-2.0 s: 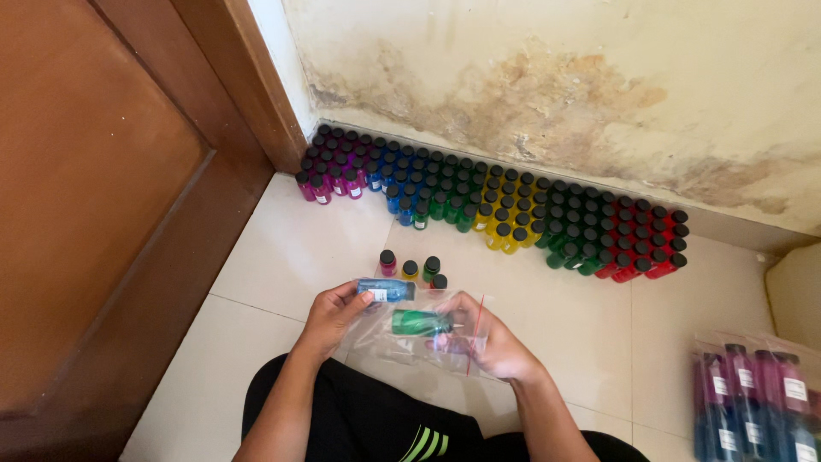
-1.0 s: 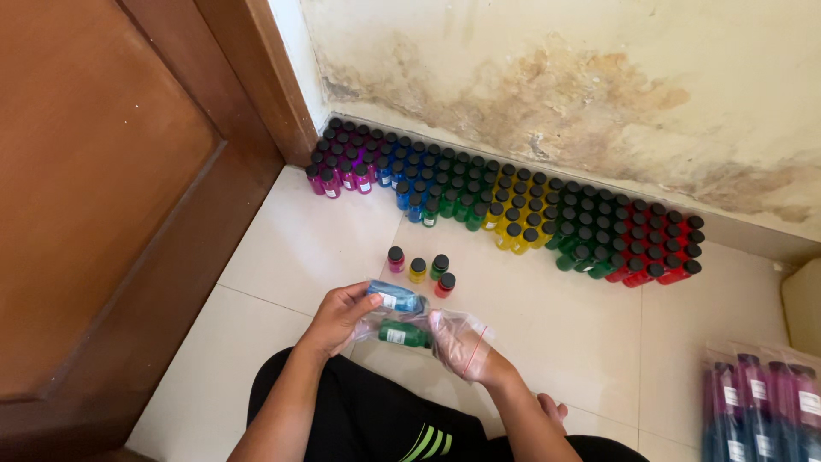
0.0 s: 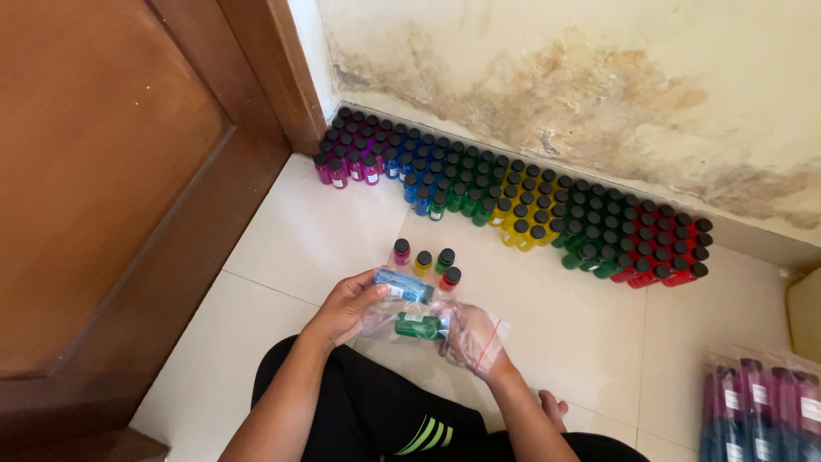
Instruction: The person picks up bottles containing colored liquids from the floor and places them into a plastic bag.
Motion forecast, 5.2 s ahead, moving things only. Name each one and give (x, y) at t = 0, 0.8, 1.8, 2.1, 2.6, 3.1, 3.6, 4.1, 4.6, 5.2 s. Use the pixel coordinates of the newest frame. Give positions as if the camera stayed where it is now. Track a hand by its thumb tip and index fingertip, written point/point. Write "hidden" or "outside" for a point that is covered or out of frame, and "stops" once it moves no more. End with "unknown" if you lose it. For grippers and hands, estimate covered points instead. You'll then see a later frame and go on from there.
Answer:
clear plastic zip bag: (434, 323) (433, 325) (429, 326) (428, 327) (424, 330) (423, 334) (421, 333) (422, 336) (431, 322) (439, 326)
blue bottle with black cap: (404, 286) (405, 286) (409, 287) (410, 289) (415, 291) (418, 295) (415, 295) (419, 297) (409, 281) (415, 290)
green bottle with black cap: (421, 326) (397, 320) (392, 321) (391, 322) (387, 325) (384, 328) (384, 329) (387, 331) (385, 319) (395, 329)
left hand: (389, 295)/(399, 281) (397, 298)/(401, 277) (395, 295)/(405, 284) (396, 298)/(404, 282) (403, 300)/(407, 284) (403, 301)/(412, 293) (406, 301)/(410, 289) (412, 302)/(415, 292) (396, 279)/(403, 278) (415, 301)/(413, 283)
right hand: (443, 311)/(433, 317) (417, 333)/(428, 308) (444, 310)/(435, 303) (413, 322)/(415, 322) (404, 320)/(410, 322) (407, 326)/(404, 320) (388, 347)/(393, 325) (392, 335)/(398, 319) (427, 307)/(425, 297) (432, 296)/(430, 319)

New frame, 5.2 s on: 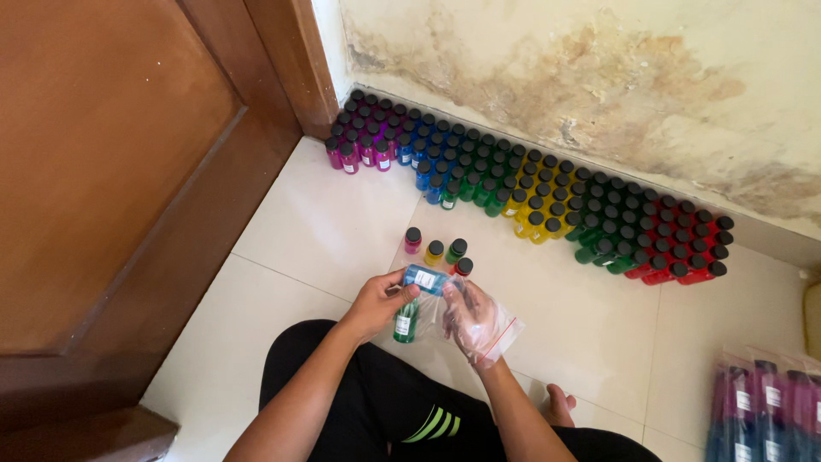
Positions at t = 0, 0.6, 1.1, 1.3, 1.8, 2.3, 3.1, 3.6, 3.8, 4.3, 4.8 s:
clear plastic zip bag: (452, 317) (450, 309) (439, 310) (437, 312) (418, 271) (364, 233) (419, 244) (447, 262) (454, 265) (447, 276) (446, 279)
blue bottle with black cap: (428, 280) (424, 272) (415, 276) (409, 276) (373, 251) (325, 241) (376, 231) (408, 231) (414, 238) (409, 250) (411, 252)
green bottle with black cap: (407, 318) (401, 309) (391, 313) (387, 319) (370, 298) (347, 281) (372, 275) (386, 277) (394, 282) (390, 291) (391, 295)
green bottle with black cap: (455, 252) (455, 252) (455, 252) (455, 252) (455, 252) (455, 252) (471, 226) (601, 242) (587, 249) (570, 259) (514, 282)
left hand: (427, 291)/(425, 272) (399, 268)/(412, 270) (396, 261)/(410, 270) (396, 262)/(402, 279) (350, 246)/(373, 262) (306, 247)/(344, 255) (346, 226)/(379, 245) (389, 231)/(412, 241) (397, 237)/(415, 242) (393, 248)/(406, 260) (396, 250)/(407, 258)
right hand: (446, 287)/(443, 309) (452, 289)/(436, 290) (440, 293)/(426, 304) (436, 295)/(423, 308) (550, 272)/(520, 268) (545, 266)/(541, 264) (490, 237)/(486, 226) (647, 250)/(623, 269) (609, 278)/(606, 272) (575, 285)/(590, 284) (523, 304)/(532, 282)

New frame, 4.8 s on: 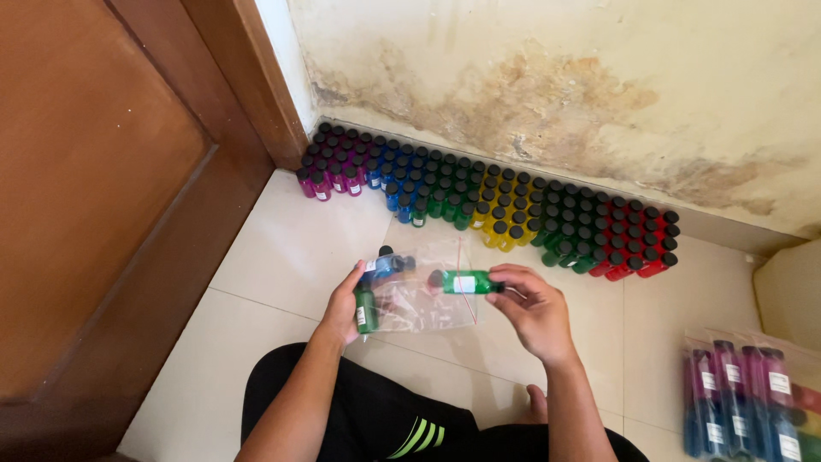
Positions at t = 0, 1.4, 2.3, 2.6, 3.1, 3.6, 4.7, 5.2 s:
clear plastic zip bag: (417, 290) (420, 310) (421, 314) (423, 314) (427, 314) (424, 317) (422, 323) (419, 324)
blue bottle with black cap: (381, 267) (399, 279) (403, 285) (405, 286) (404, 283) (405, 287) stops
green bottle with black cap: (366, 309) (375, 317) (376, 322) (377, 322) (375, 320) (376, 323) stops
green bottle with black cap: (472, 282) (417, 313) (410, 327) (420, 323) (418, 324) (411, 325) (400, 326) (395, 328)
left hand: (366, 266)/(378, 273) (391, 281)/(396, 276) (395, 286)/(400, 278) (395, 286)/(399, 277) (397, 284)/(401, 279) (396, 287)/(401, 281) (397, 285)/(398, 286) (404, 291)/(401, 295)
right hand: (487, 304)/(492, 283) (435, 330)/(434, 308) (425, 329)/(422, 318) (442, 318)/(436, 312) (442, 335)/(433, 316) (430, 337)/(426, 315) (412, 323)/(421, 314) (406, 323)/(413, 318)

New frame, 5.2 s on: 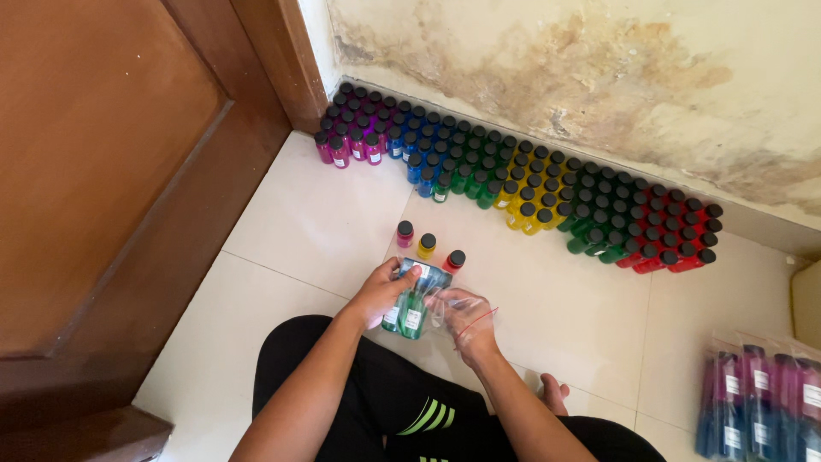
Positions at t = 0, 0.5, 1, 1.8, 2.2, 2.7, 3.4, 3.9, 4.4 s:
clear plastic zip bag: (437, 309) (436, 308) (440, 291) (452, 256) (449, 265) (448, 254) (449, 258) (386, 205) (383, 196)
blue bottle with black cap: (426, 273) (424, 269) (416, 252) (399, 240) (410, 247) (404, 243) (402, 246) (337, 222) (336, 217)
green bottle with black cap: (394, 309) (394, 308) (392, 294) (394, 288) (402, 296) (400, 291) (400, 294) (358, 267) (361, 255)
green bottle with black cap: (413, 313) (414, 310) (412, 293) (414, 282) (422, 288) (419, 282) (418, 286) (367, 249) (369, 239)
left hand: (425, 275)/(420, 278) (422, 269)/(419, 276) (410, 253)/(415, 253) (396, 248)/(401, 247) (415, 259)/(413, 254) (429, 277)/(417, 264) (413, 252)/(414, 260) (343, 224)/(358, 227) (351, 213)/(354, 217)
right hand: (424, 306)/(430, 302) (417, 312)/(424, 299) (445, 301)/(437, 291) (429, 295)/(432, 290) (437, 294)/(441, 302) (431, 294)/(435, 296) (435, 294)/(440, 299) (460, 275)/(451, 270) (435, 255)/(438, 233)

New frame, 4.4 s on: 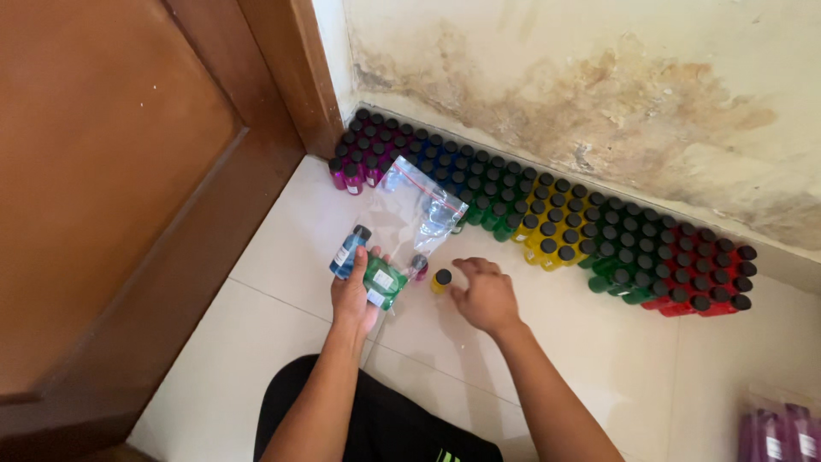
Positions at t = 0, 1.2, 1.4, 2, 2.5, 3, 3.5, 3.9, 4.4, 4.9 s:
clear plastic zip bag: (400, 231) (459, 298) (466, 308) (472, 315) (471, 343) (472, 337) (474, 343) (470, 338) (463, 333) (463, 335)
blue bottle with black cap: (350, 252) (411, 280) (419, 288) (425, 292) (438, 303) (442, 296) (452, 303) (448, 300) (440, 298) (437, 299)
green bottle with black cap: (375, 293) (408, 332) (412, 339) (414, 343) (418, 351) (415, 340) (421, 347) stops
green bottle with black cap: (384, 276) (426, 324) (430, 334) (434, 337) (437, 350) (438, 342) (444, 350) (442, 346) stops
yellow bottle with black cap: (441, 281) (652, 330) (616, 313) (544, 307) (483, 339) (479, 353) (477, 363) (468, 353) (463, 349) (462, 345)
left hand: (366, 249)/(368, 251) (424, 293)/(427, 292) (429, 306)/(431, 303) (443, 308)/(438, 305) (453, 325)/(445, 316) (439, 313)/(445, 318) (441, 311)/(457, 327) (432, 306)/(454, 316) (431, 302)/(453, 315) (448, 315)/(451, 321)
right hand: (452, 294)/(455, 269) (685, 317)/(653, 297) (644, 303)/(622, 286) (557, 312)/(567, 291) (502, 355)/(502, 321) (501, 353)/(494, 327) (491, 352)/(488, 343) (477, 348)/(478, 326) (470, 341)/(470, 331) (476, 338)/(473, 331)

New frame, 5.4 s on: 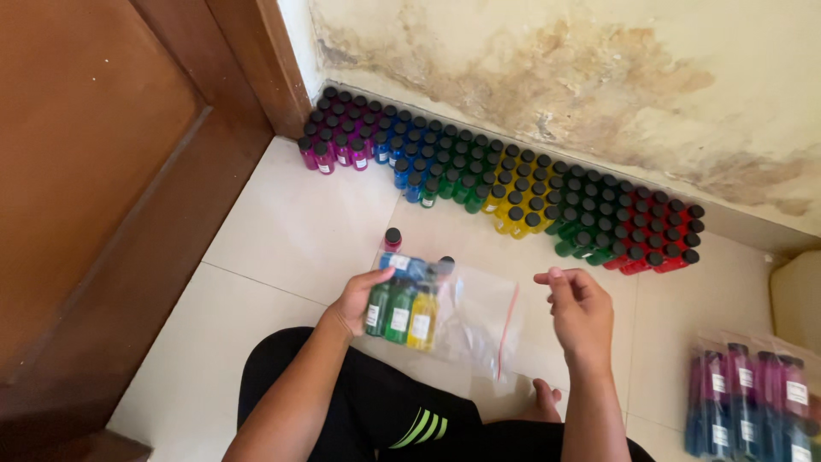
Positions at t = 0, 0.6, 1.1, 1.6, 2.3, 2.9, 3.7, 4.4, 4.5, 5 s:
clear plastic zip bag: (443, 312) (454, 380) (462, 357) (455, 344) (453, 340) (451, 336) (449, 339) (365, 300) (365, 292) (380, 281)
blue bottle with black cap: (407, 267) (464, 326) (490, 326) (479, 316) (475, 314) (473, 309) (463, 303) (385, 280) (384, 271) (387, 243)
green bottle with black cap: (376, 309) (420, 330) (455, 314) (447, 299) (445, 294) (442, 292) (427, 295) (350, 270) (350, 257) (352, 244)
green bottle with black cap: (399, 313) (432, 352) (456, 330) (448, 316) (444, 311) (442, 310) (432, 309) (353, 279) (352, 267) (359, 254)
yellow bottle with black cap: (422, 320) (446, 375) (454, 346) (449, 333) (444, 329) (444, 326) (438, 324) (356, 288) (355, 278) (367, 266)
magenta bottle with black cap: (393, 240) (393, 240) (393, 240) (393, 240) (393, 240) (393, 240) (393, 240) (393, 240) (393, 240) (425, 221)
left hand: (402, 276)/(423, 279) (445, 289)/(454, 336) (457, 318)/(442, 325) (458, 339)/(434, 331) (449, 342)/(434, 354) (442, 334)/(437, 351) (430, 340)/(431, 354) (343, 297)/(343, 309) (343, 289)/(347, 301) (365, 280)/(370, 292)
right hand: (553, 281)/(541, 279) (464, 353)/(471, 356) (476, 333)/(484, 339) (466, 338)/(478, 331) (459, 341)/(468, 349) (470, 334)/(467, 345) (468, 330)/(471, 351) (443, 270)/(440, 260) (422, 255)/(416, 235) (427, 241)/(436, 224)

